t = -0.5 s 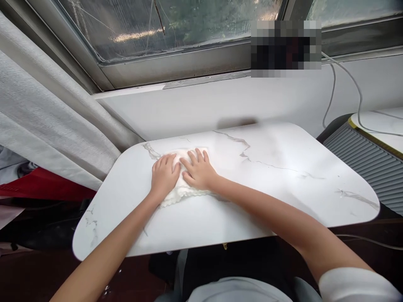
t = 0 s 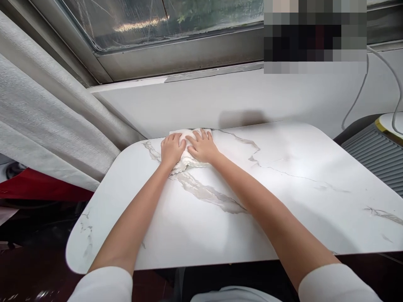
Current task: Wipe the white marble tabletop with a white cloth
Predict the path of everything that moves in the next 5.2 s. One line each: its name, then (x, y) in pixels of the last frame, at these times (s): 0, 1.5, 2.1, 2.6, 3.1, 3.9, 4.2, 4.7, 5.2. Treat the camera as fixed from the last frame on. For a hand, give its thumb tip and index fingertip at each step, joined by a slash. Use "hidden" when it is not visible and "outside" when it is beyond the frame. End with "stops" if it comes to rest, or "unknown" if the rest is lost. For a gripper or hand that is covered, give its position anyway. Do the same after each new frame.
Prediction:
white cloth: (186, 151) (223, 218) (242, 246) (232, 174) (233, 142) (252, 162) (265, 194) (323, 233) (317, 204)
left hand: (182, 140)/(183, 135) (221, 203)/(218, 182) (247, 237)/(242, 203) (232, 163)/(232, 150) (234, 133)/(235, 127) (257, 153)/(250, 141) (276, 185)/(264, 167) (339, 235)/(318, 202) (326, 198)/(315, 177)
right hand: (189, 147)/(186, 137) (228, 215)/(221, 188) (249, 244)/(236, 210) (237, 161)/(231, 154) (240, 132)/(233, 127) (261, 150)/(251, 143) (278, 180)/(265, 168) (334, 222)/(312, 197) (327, 191)/(308, 175)

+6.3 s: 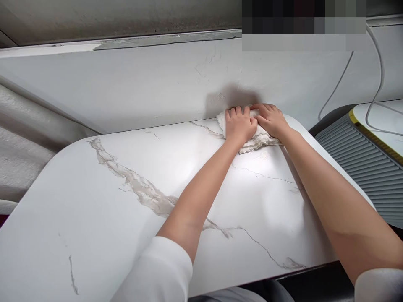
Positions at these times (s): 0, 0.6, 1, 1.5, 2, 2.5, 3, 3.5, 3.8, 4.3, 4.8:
white cloth: (251, 130) (273, 138) (299, 183) (335, 229) (336, 205) (295, 144) (278, 127) (278, 128) (294, 146) (326, 193) (326, 212)
left hand: (250, 117)/(246, 111) (277, 128)/(267, 120) (307, 175)/(291, 155) (352, 229)/(334, 193) (357, 201)/(338, 173) (302, 135)/(297, 128) (286, 113)/(279, 110) (286, 119)/(279, 112) (302, 139)/(293, 127) (343, 188)/(327, 164) (346, 216)/(331, 184)
right hand: (256, 117)/(249, 110) (278, 125)/(272, 117) (306, 168)/(296, 150) (349, 215)/(335, 187) (351, 187)/(334, 166) (303, 130)/(295, 121) unknown

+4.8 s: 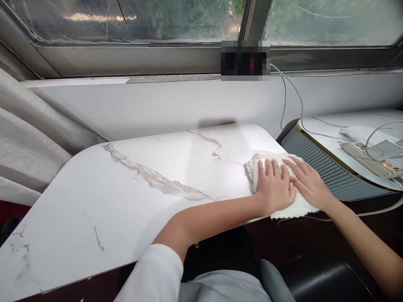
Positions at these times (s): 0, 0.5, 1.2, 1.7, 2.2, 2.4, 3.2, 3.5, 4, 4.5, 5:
white cloth: (283, 185) (263, 181) (232, 138) (223, 138) (218, 143) (224, 156) (224, 207) (207, 195) (199, 158) (193, 142) (180, 144)
left hand: (291, 182)/(282, 165) (266, 171)/(262, 161) (234, 129)/(231, 125) (224, 127)/(223, 124) (221, 135)/(217, 129) (228, 147)/(224, 139) (228, 195)/(225, 176) (207, 184)/(207, 168) (200, 149)/(200, 141) (193, 131)/(195, 128) (179, 133)/(182, 129)
right hand: (290, 176)/(282, 162) (267, 167)/(260, 156) (236, 129)/(234, 123) (227, 127)/(226, 122) (223, 133)/(221, 127) (230, 145)/(228, 137) (230, 191)/(226, 173) (212, 180)/(209, 165) (204, 147)/(203, 138) (198, 131)/(198, 126) (184, 133)/(186, 128)

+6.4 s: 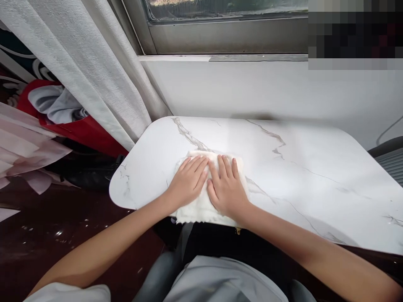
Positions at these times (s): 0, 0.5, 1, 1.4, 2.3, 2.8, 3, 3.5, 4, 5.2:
white cloth: (207, 188) (207, 144) (211, 128) (201, 126) (173, 171) (145, 193) (150, 180) (173, 140) (177, 126) (149, 179)
left hand: (206, 172)/(210, 161) (207, 128)/(211, 126) (210, 112)/(213, 115) (200, 112)/(203, 113) (170, 158)/(176, 150) (142, 178)/(151, 167) (148, 164)/(156, 156) (172, 129)/(177, 125) (175, 116)/(180, 114) (145, 161)/(153, 153)
right hand: (209, 180)/(210, 161) (214, 135)/(215, 124) (214, 120)/(216, 113) (204, 118)/(207, 113) (167, 174)/(175, 153) (133, 198)/(146, 170) (140, 183)/(152, 159) (172, 137)/(175, 126) (178, 123)/(179, 116) (142, 177)/(149, 158)

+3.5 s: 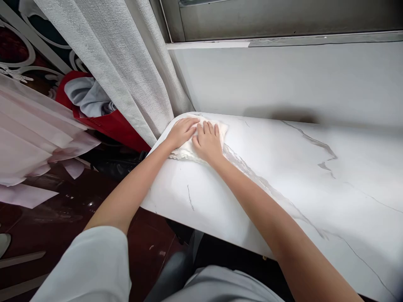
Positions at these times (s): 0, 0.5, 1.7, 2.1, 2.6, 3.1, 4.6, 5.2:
white cloth: (195, 139) (199, 124) (170, 181) (181, 200) (201, 166) (214, 135) (242, 177) (291, 234)
left hand: (195, 127)/(200, 123) (199, 112)/(204, 110) (167, 162)/(175, 152) (179, 184)/(186, 169) (199, 151)/(203, 144) (214, 122)/(217, 118) (246, 164)/(247, 152) (297, 221)/(301, 193)
right hand: (195, 136)/(199, 124) (201, 120)/(203, 112) (164, 180)/(171, 159) (176, 207)/(182, 178) (199, 166)/(201, 148) (213, 132)/(215, 121) (250, 179)/(246, 158) (295, 230)/(288, 197)

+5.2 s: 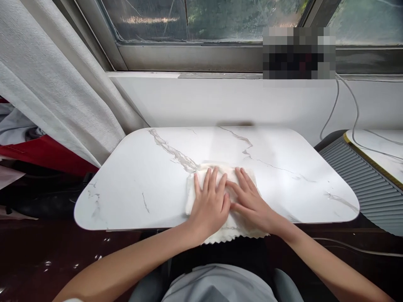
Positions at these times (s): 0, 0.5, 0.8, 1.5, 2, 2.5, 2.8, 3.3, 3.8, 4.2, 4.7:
white cloth: (225, 203) (223, 156) (222, 140) (239, 137) (245, 153) (259, 196) (284, 202) (261, 154) (259, 141) (273, 141) (300, 160)
left hand: (227, 192)/(228, 173) (226, 146)/(224, 138) (224, 132)/(223, 127) (241, 128)/(239, 124) (248, 144)/(244, 135) (265, 184)/(257, 172) (291, 192)/(281, 173) (264, 142)/(261, 135) (264, 128)/(261, 123) (279, 130)/(274, 125) (304, 150)/(296, 139)
right hand: (228, 199)/(222, 178) (229, 143)/(223, 139) (228, 130)/(223, 126) (245, 127)/(239, 123) (250, 143)/(244, 136) (267, 181)/(256, 168) (291, 186)/(279, 170) (266, 141)/(260, 136) (266, 126)/(259, 124) (281, 129)/(273, 125) (306, 148)/(297, 141)

